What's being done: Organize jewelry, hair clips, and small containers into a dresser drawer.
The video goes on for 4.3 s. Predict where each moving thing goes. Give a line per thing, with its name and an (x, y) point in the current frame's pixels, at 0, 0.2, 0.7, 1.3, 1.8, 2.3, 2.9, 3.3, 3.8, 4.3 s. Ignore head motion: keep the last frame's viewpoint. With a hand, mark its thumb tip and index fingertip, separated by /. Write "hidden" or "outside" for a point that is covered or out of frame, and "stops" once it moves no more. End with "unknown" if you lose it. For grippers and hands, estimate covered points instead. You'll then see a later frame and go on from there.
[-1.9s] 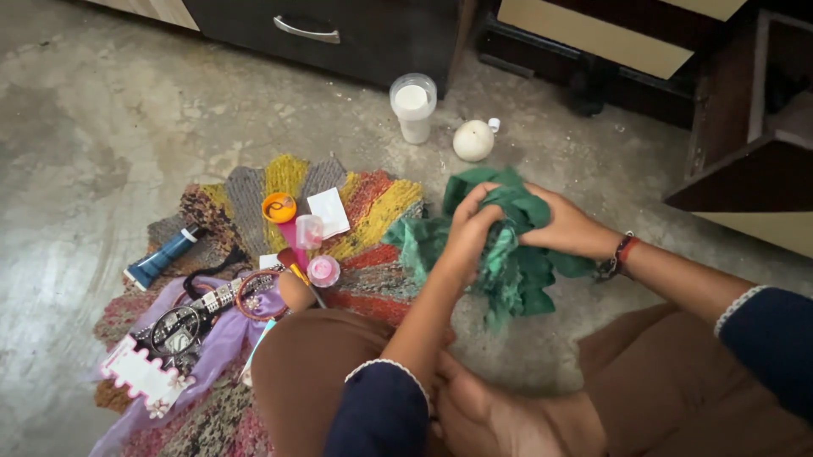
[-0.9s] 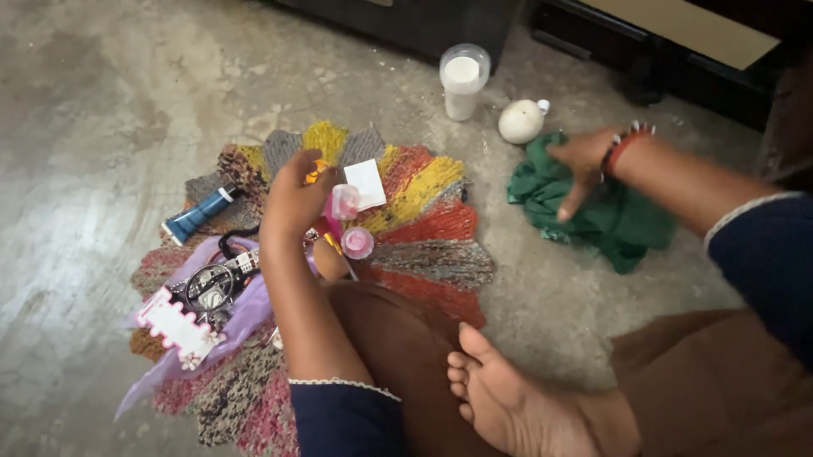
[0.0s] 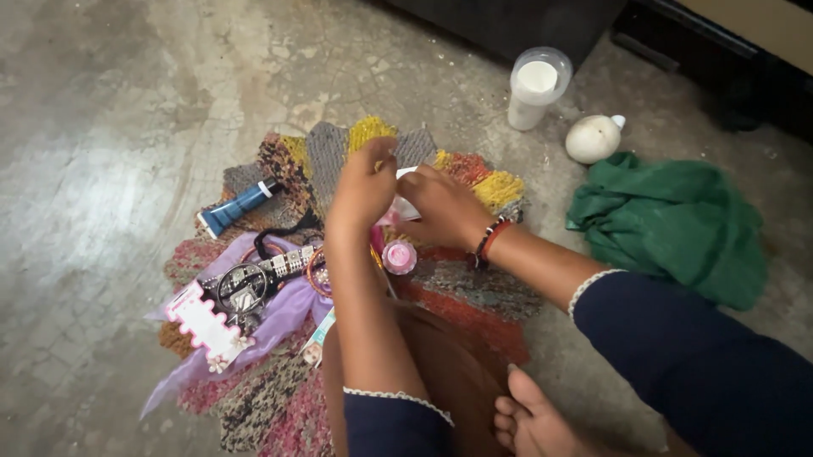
small clear lidded container: (395, 209) (410, 193) (435, 182) (434, 183) (470, 170) (511, 153) (755, 177) outside outside outside
left hand: (390, 157)/(391, 139) (391, 177)/(390, 140) (429, 201)/(419, 139) (431, 205)/(425, 143) (370, 138)/(356, 113) (392, 143)/(388, 129) (543, 204)/(545, 159) outside outside outside
right hand: (396, 226)/(397, 191) (414, 217)/(408, 174) (437, 210)/(436, 163) (438, 211)/(425, 164) (456, 189)/(465, 149) (500, 171)/(503, 132) (683, 208)/(692, 139) outside outside outside

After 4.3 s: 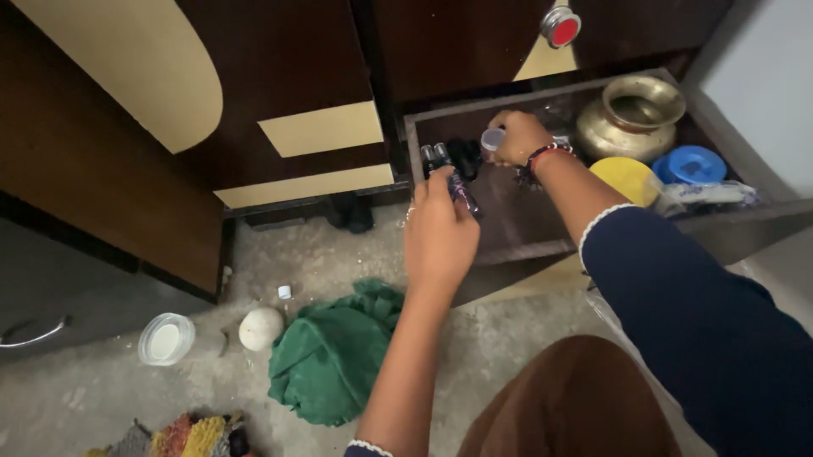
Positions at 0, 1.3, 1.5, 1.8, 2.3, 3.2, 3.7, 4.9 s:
small clear lidded container: (492, 143) (459, 177) (449, 187) hidden hidden hidden hidden hidden
left hand: (458, 201)/(446, 168) (405, 222)/(387, 185) (277, 341)/(251, 319) outside outside outside outside/(52, 451) (74, 445)/(53, 436)
right hand: (491, 160)/(493, 130) (443, 129)/(438, 133) (359, 208)/(355, 213) (200, 419)/(163, 429) outside outside outside/(72, 448) (87, 437)/(92, 409)

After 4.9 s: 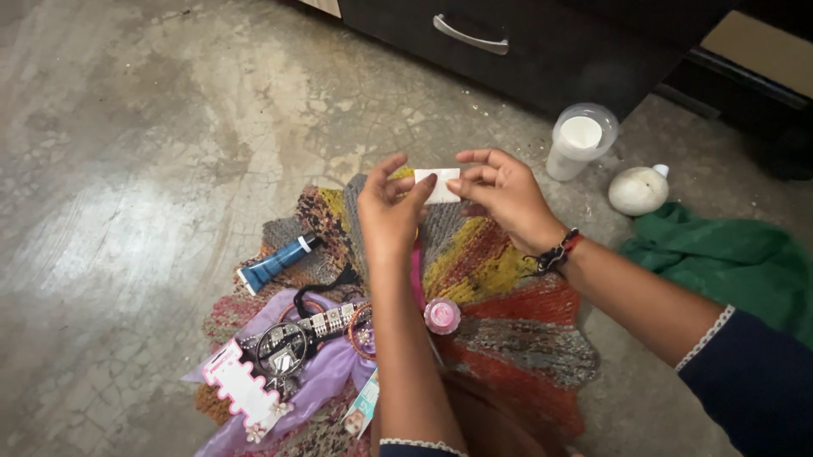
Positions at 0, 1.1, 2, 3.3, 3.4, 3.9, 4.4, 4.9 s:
white paper slip: (437, 185) (452, 189) (434, 182) (401, 233) (399, 236) (412, 233) (424, 230) (438, 226)
small round orange container: (385, 249) (385, 249) (385, 249) (385, 249) (385, 249) (396, 242) (404, 239) (444, 231)
left hand: (429, 179)/(407, 158) (435, 191)/(441, 175) (433, 184)/(431, 177) (376, 174)/(350, 167) (376, 174)/(350, 168) (375, 174)/(351, 168) (383, 179)/(361, 172) (403, 193)/(384, 181)
right hand: (457, 183)/(457, 162) (464, 179)/(456, 164) (448, 184)/(438, 167) (401, 224)/(394, 215) (398, 227)/(399, 217) (399, 231)/(396, 223) (398, 221)/(404, 210) (444, 232)/(443, 211)

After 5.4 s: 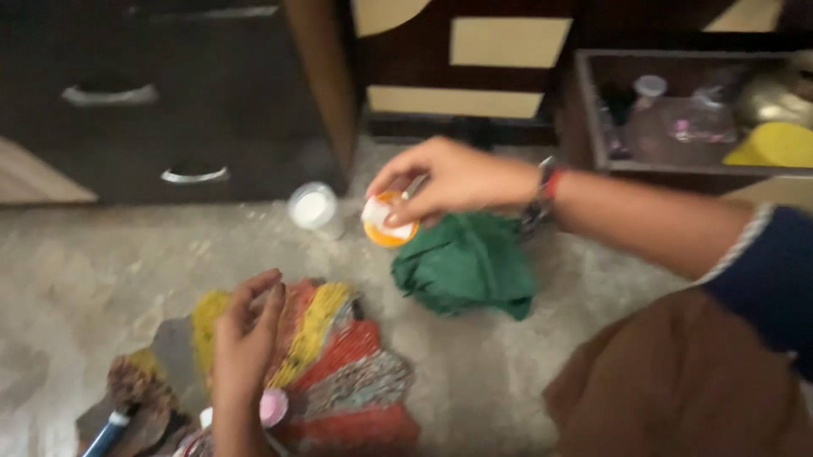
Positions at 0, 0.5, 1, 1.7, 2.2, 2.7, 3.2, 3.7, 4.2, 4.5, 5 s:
white paper slip: (384, 216) (690, 112) (651, 168) hidden hidden hidden hidden hidden hidden hidden hidden
small round orange container: (390, 220) (695, 117) (654, 170) hidden hidden hidden hidden hidden hidden hidden hidden
small pink jar: (272, 406) (272, 406) (272, 406) (272, 406) (272, 406) (272, 406) (272, 406) (272, 406) (272, 406) (272, 406) (274, 321)
left hand: (279, 292)/(278, 276) (578, 173)/(578, 159) (637, 140)/(629, 126) (619, 145)/(612, 141) (622, 146)/(610, 145) (616, 149)/(604, 147) (641, 133)/(626, 112) (374, 242)/(360, 225) (207, 316)/(205, 315) (202, 329)/(203, 321) (268, 308)/(258, 308)
right hand: (390, 223)/(369, 199) (697, 114)/(683, 101) (658, 171)/(645, 154) (690, 197)/(667, 201) (686, 197)/(672, 199) (683, 193)/(664, 198) (708, 186)/(674, 163) (602, 131)/(593, 116) (356, 310)/(334, 305) (310, 387)/(274, 366) (284, 338)/(252, 303)

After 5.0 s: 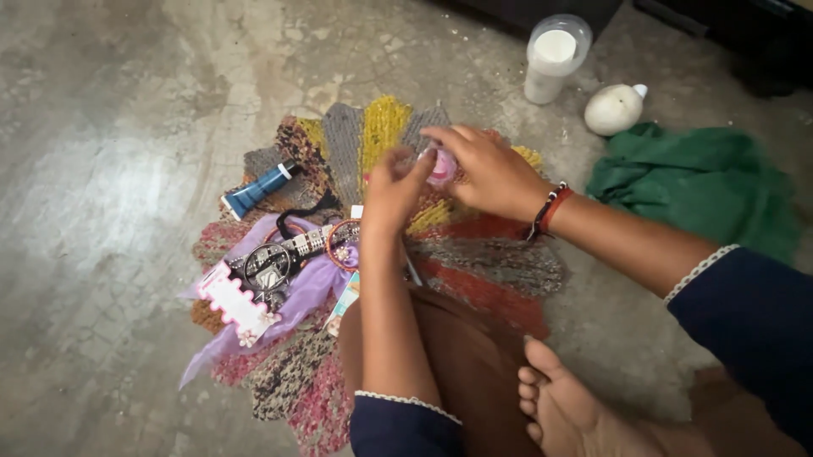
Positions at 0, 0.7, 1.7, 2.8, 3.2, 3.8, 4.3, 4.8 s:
small pink jar: (440, 166) (656, 168) outside outside outside outside stops
left hand: (425, 151)/(408, 147) (592, 173)/(587, 130) outside outside outside outside (598, 156)/(592, 133) (381, 209)/(369, 192)
right hand: (440, 190)/(426, 136) (654, 200)/(648, 135) outside outside outside outside outside (655, 154)/(666, 146)

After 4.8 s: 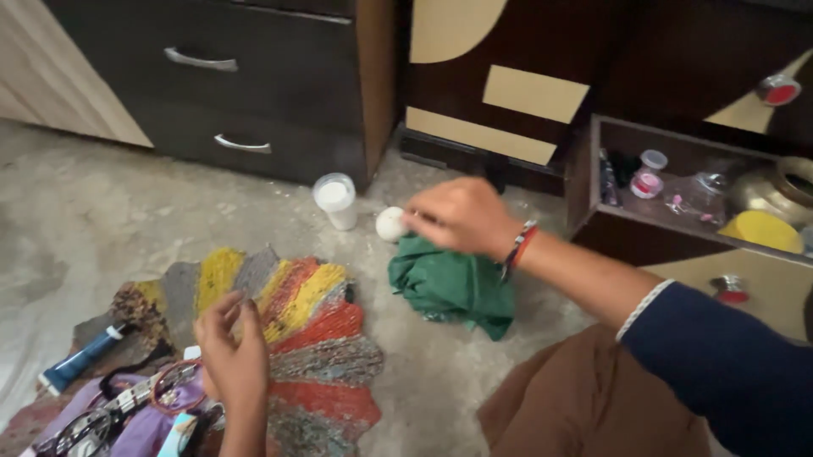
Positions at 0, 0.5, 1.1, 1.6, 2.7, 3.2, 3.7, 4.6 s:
reddish bangles: (178, 387) (178, 387) hidden hidden (248, 329) (259, 328) (277, 335) (276, 322)
makeup brush with yellow band: (246, 351) (246, 351) (246, 351) hidden (278, 306) (282, 306) stops
left hand: (249, 305)/(238, 294) (232, 306)/(220, 300) (191, 323)/(177, 315) (212, 319)/(203, 312) (228, 315)/(217, 307) (231, 316)/(219, 309) (233, 316)/(222, 310) (223, 311)/(215, 306)
right hand: (406, 220)/(414, 215) (318, 327)/(307, 312) (269, 390)/(244, 342) (254, 412)/(206, 379) (280, 354)/(255, 343) (307, 351)/(275, 336) (308, 350)/(287, 340) (294, 313)/(280, 292)

